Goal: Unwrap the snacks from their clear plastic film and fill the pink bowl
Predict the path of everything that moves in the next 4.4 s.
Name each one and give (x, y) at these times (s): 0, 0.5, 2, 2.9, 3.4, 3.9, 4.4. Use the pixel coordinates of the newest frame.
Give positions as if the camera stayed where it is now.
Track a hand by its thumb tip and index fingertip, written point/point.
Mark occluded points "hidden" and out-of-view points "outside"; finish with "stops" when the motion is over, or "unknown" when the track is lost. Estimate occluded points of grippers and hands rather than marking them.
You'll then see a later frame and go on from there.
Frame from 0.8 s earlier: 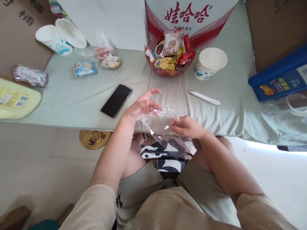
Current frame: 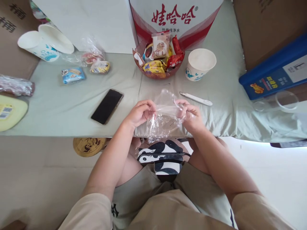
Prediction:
clear plastic film: (165, 116) (165, 113) (158, 106) (163, 104) (163, 105) (158, 101) (164, 112)
right hand: (178, 111)/(181, 117) (180, 103)/(179, 93) (162, 114)/(167, 111) (170, 105)/(175, 108) (173, 103)/(176, 105) (172, 106)/(179, 106) (179, 104)/(173, 104)

